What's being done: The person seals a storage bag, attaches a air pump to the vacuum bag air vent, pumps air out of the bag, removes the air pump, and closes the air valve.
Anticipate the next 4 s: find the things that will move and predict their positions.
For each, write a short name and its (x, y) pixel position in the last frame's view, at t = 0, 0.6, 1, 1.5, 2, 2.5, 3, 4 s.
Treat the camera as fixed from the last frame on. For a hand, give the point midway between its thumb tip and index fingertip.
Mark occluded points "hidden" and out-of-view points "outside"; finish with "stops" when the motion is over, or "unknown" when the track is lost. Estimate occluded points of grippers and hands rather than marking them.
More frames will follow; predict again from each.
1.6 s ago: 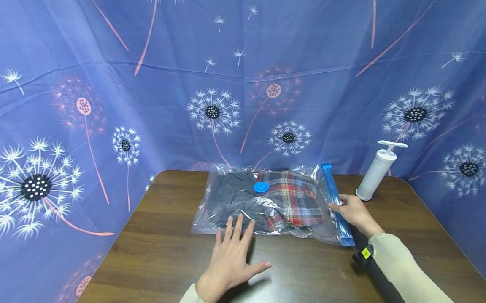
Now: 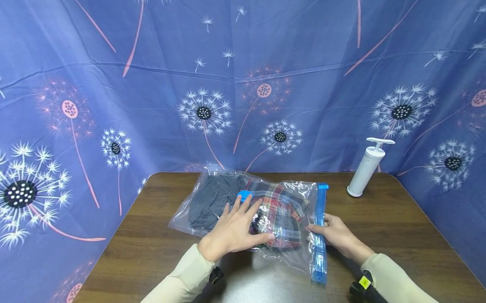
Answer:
clear vacuum storage bag with clothes: (254, 216) (243, 224) (243, 224) (242, 223) (240, 224) (230, 228) stops
small blue zipper slider clip: (323, 186) (323, 186) (323, 186) (323, 186) (323, 186) (323, 186) (323, 186) (301, 190)
left hand: (272, 217) (287, 200) (304, 191) (312, 200) (311, 200) (294, 196) (299, 191) (305, 194)
right hand: (316, 224) (293, 248) (294, 249) (294, 249) (294, 247) (292, 246) (292, 246) (307, 197)

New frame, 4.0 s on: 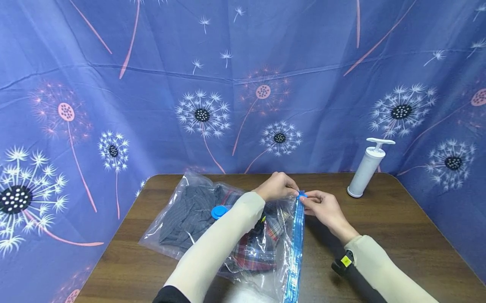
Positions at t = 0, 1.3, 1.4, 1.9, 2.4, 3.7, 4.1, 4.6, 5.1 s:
small blue zipper slider clip: (302, 194) (303, 194) (303, 195) (301, 198) (303, 207) (297, 218) (295, 223) stops
right hand: (307, 198) (306, 197) (305, 197) (306, 203) (305, 210) (301, 219) (299, 224) (301, 225) (301, 229)

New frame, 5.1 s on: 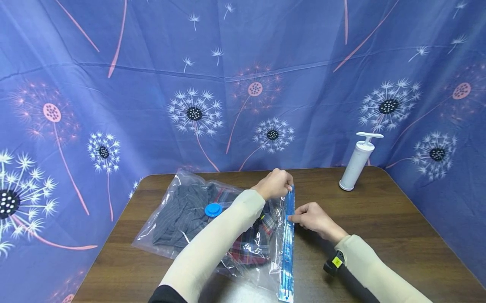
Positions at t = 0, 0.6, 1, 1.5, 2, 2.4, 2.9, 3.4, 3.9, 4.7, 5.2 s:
small blue zipper slider clip: (291, 217) (289, 226) (289, 230) (289, 233) (290, 237) (290, 242) (291, 244) (294, 239) (296, 234) (294, 227) (293, 237)
left hand: (297, 189) (296, 189) (296, 189) (296, 189) (297, 188) (296, 188) (297, 192) (294, 191) (294, 184) (289, 180) (292, 178)
right hand: (296, 223) (297, 232) (297, 236) (297, 239) (298, 244) (299, 248) (299, 251) (300, 246) (300, 238) (298, 233) (297, 243)

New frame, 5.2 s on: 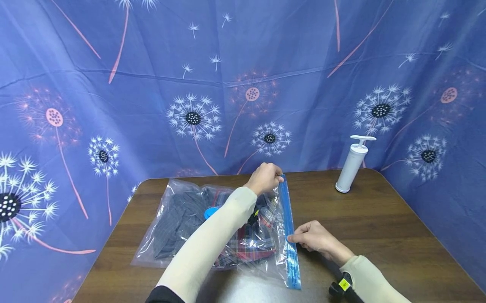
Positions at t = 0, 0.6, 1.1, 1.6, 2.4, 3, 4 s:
small blue zipper slider clip: (290, 238) (291, 246) (291, 254) (290, 265) (290, 275) (290, 276) (308, 256)
left hand: (289, 180) (288, 179) (288, 179) (288, 179) (284, 175) (283, 176) (196, 216)
right hand: (295, 244) (297, 252) (296, 260) (298, 271) (300, 281) (301, 281) (314, 247)

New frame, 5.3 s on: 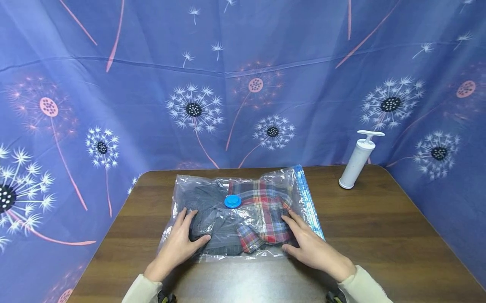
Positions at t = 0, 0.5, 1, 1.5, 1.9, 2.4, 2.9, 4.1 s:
clear vacuum storage bag with clothes: (241, 214) (258, 212) stops
left hand: (206, 224) (224, 222) (238, 217) stops
right hand: (288, 232) (306, 231) (306, 231) (294, 212) (252, 200) (247, 200) (249, 203) (250, 204)

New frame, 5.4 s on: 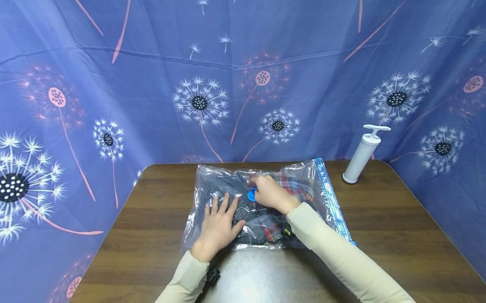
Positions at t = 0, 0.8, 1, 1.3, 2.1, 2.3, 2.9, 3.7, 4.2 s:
right hand: (256, 190) (254, 196) (256, 196) (252, 196) (257, 202) (258, 202) (255, 196) (254, 197) (259, 197)

